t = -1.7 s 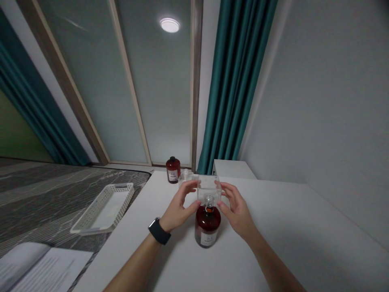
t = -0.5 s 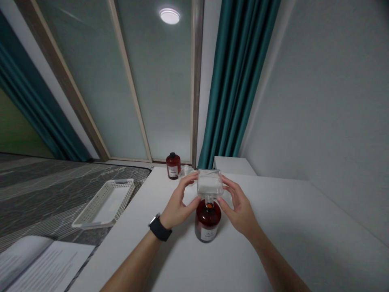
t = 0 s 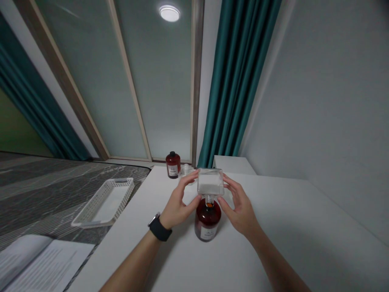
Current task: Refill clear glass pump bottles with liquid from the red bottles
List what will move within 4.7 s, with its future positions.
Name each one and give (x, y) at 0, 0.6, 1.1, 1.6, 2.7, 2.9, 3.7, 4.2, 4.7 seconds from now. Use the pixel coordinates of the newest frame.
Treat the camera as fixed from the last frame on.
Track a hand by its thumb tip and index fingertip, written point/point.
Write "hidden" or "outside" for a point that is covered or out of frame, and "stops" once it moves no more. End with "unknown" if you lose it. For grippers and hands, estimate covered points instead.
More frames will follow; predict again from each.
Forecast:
right hand: (219, 197)/(222, 178) (220, 198)/(223, 180) (221, 198)/(223, 180) (221, 199)/(223, 182) (221, 201)/(225, 185) stops

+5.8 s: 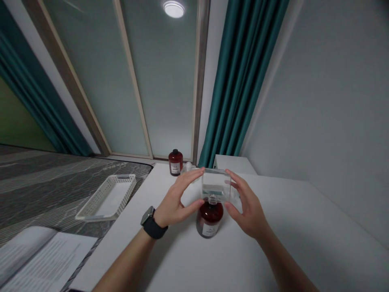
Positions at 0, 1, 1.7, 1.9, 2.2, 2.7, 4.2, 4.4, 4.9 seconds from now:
left hand: (203, 200)/(205, 173) (201, 203)/(204, 170) (201, 206)/(209, 178) (200, 205)/(210, 177) (201, 206)/(211, 178) (202, 207)/(213, 180) (205, 190)/(208, 169) (205, 193)/(202, 168) (209, 233)/(207, 202)

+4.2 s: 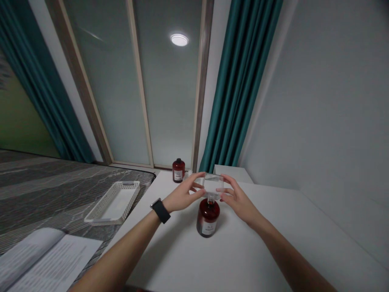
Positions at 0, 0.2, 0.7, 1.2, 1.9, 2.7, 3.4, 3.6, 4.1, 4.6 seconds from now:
clear square glass bottle: (213, 186) (214, 186) (217, 187) (218, 176) (215, 175) (215, 178) stops
red bottle with white label: (208, 218) (208, 218) (207, 217) (211, 204) stops
left hand: (205, 191)/(207, 174) (205, 193)/(202, 174) (208, 230)/(207, 204) (212, 215)/(208, 194) (209, 181)/(209, 168) (208, 185)/(208, 167) (207, 188)/(209, 167) stops
right hand: (221, 192)/(221, 176) (221, 191)/(222, 178) (228, 189)/(229, 183) (226, 176)/(227, 172) (221, 180)/(223, 167) (220, 188)/(222, 169) (221, 191)/(221, 172) (221, 192)/(222, 173) stops

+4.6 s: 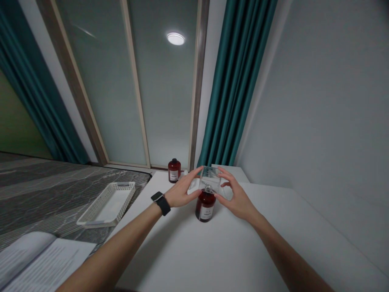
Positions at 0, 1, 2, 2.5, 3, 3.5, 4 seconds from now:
clear square glass bottle: (210, 180) (212, 177) (223, 190) (234, 191) (211, 218) (213, 216) (214, 218)
red bottle with white label: (205, 206) (205, 206) (202, 205) (195, 199) (190, 196) stops
left hand: (202, 191)/(204, 168) (198, 192)/(200, 183) (200, 213)/(199, 193) (193, 204)/(191, 187) (190, 200)/(188, 185) stops
right hand: (216, 194)/(217, 176) (219, 182)/(221, 172) (232, 190)/(225, 190) (246, 187)/(235, 190) (216, 205)/(212, 216) (219, 204)/(216, 217) (226, 199)/(221, 201)

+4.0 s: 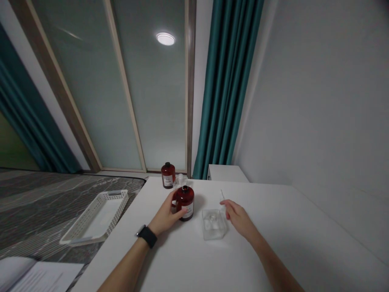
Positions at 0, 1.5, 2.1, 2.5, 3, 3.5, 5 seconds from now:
black bottle cap: hidden (222, 199) (192, 187) (186, 190) (186, 192) (187, 194) (189, 194)
right hand: (224, 203)/(219, 206) (221, 201)/(219, 198) (194, 187)/(194, 187) (191, 190)/(189, 188) (191, 193)/(188, 193) (193, 194)/(189, 194) (197, 193)/(192, 190)

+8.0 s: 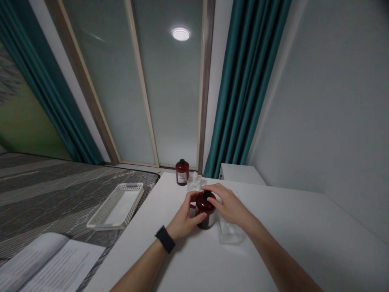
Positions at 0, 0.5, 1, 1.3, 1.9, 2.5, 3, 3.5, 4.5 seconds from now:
red bottle with white label: (205, 210) (203, 211) (196, 210) (183, 205) (166, 191) (165, 175) stops
black bottle cap: (207, 194) (205, 195) (197, 194) (185, 189) (167, 177) (165, 164) stops
left hand: (205, 214)/(202, 195) (200, 215)/(200, 193) (191, 208)/(194, 193) (178, 207)/(177, 189) (174, 200)/(156, 181) (170, 182)/(161, 173) (165, 186)/(161, 172) stops
right hand: (210, 198)/(199, 189) (207, 199)/(202, 196) (199, 198)/(191, 196) (185, 192)/(179, 190) (166, 177)/(163, 170) (183, 167)/(182, 155) (181, 172)/(178, 158) (178, 171)/(175, 159) (177, 170)/(174, 157)

